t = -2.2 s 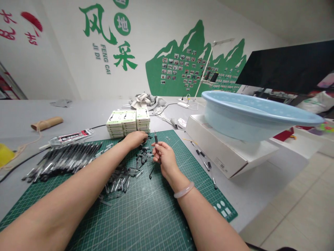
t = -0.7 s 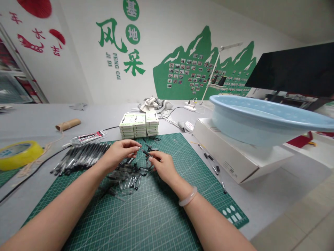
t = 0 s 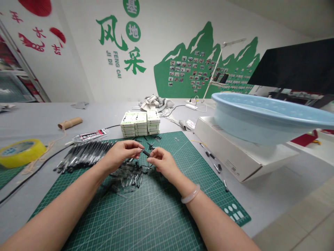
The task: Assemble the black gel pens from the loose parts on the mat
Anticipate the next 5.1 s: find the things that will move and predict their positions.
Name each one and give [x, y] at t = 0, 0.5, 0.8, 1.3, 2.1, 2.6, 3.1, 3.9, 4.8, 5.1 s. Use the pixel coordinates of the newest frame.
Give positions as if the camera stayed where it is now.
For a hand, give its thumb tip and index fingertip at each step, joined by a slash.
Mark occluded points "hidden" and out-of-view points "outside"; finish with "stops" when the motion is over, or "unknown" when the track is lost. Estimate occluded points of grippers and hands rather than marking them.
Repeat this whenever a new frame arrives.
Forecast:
black gel pen: [148, 155] [147, 156] [147, 156] [147, 155] [114, 147] hidden hidden hidden hidden hidden
left hand: [142, 150]/[143, 149] [142, 151]/[143, 150] [141, 152]/[143, 150] [143, 150]/[144, 147] [115, 150]/[114, 150] [91, 154]/[87, 156] [101, 146]/[93, 149] [138, 175]/[146, 152] [133, 150]/[132, 140] [132, 151]/[130, 142]
right hand: [147, 158]/[150, 158] [148, 157]/[148, 162] [147, 159]/[150, 160] [148, 157]/[149, 160] [163, 146]/[160, 146] [162, 148]/[161, 147] [169, 145]/[169, 144] [165, 152]/[160, 148] [159, 149]/[162, 139] [154, 142]/[157, 135]

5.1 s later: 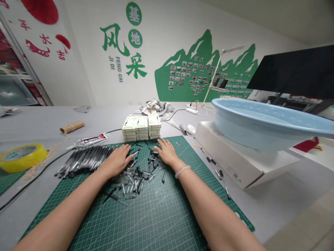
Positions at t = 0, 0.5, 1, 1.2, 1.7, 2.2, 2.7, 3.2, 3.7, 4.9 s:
clear pen barrel with black grip: [209, 160] [209, 160] [209, 160] [209, 160] [209, 160] [209, 154] [185, 152] [147, 158] [147, 152] [153, 154]
left hand: [134, 155]/[132, 147] [139, 158]/[137, 149] [145, 162]/[147, 153] [151, 168]/[154, 160] [155, 174]/[159, 167] [149, 171]/[154, 165] [151, 171]/[156, 166] [144, 155]/[144, 157] [134, 156]/[130, 158] [145, 167]/[143, 170]
right hand: [156, 147]/[158, 140] [149, 151]/[149, 145] [172, 156]/[172, 149] [192, 161]/[192, 155] [217, 165]/[216, 164] [215, 161]/[214, 161] [189, 160]/[188, 159] [146, 165]/[147, 165] [145, 158]/[147, 154] [148, 157]/[150, 158]

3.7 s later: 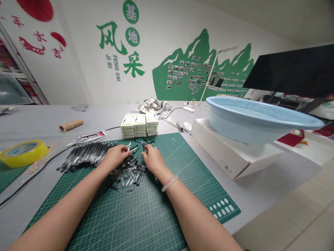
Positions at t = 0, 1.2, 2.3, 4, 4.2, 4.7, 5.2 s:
clear pen barrel with black grip: [145, 148] [150, 148] [156, 147] [156, 147] [150, 150] [148, 152] [144, 153]
thin pen ink refill: hidden hidden hidden [109, 153] [121, 152] [133, 142] [130, 141]
left hand: [132, 151]/[129, 153] [142, 159]/[141, 162] [117, 164]/[120, 163] [103, 152]/[104, 151] [116, 151]/[117, 151] [131, 139]/[133, 140] [121, 132]/[123, 134]
right hand: [143, 153]/[145, 149] [145, 150]/[148, 151] [155, 148]/[154, 150] [153, 148]/[154, 152] [145, 155]/[144, 152] [143, 154]/[141, 152] [144, 154]/[138, 147]

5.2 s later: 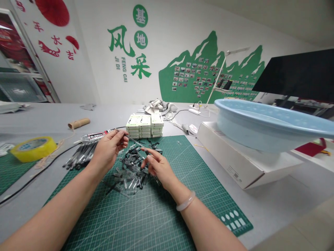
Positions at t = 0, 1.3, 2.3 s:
clear pen barrel with black grip: [148, 155] [156, 150] [156, 150]
left hand: [126, 132]/[128, 134] [105, 181]/[112, 169] [122, 160]/[123, 157]
right hand: [148, 156]/[142, 149] [157, 150]/[151, 151] [157, 149]/[152, 151]

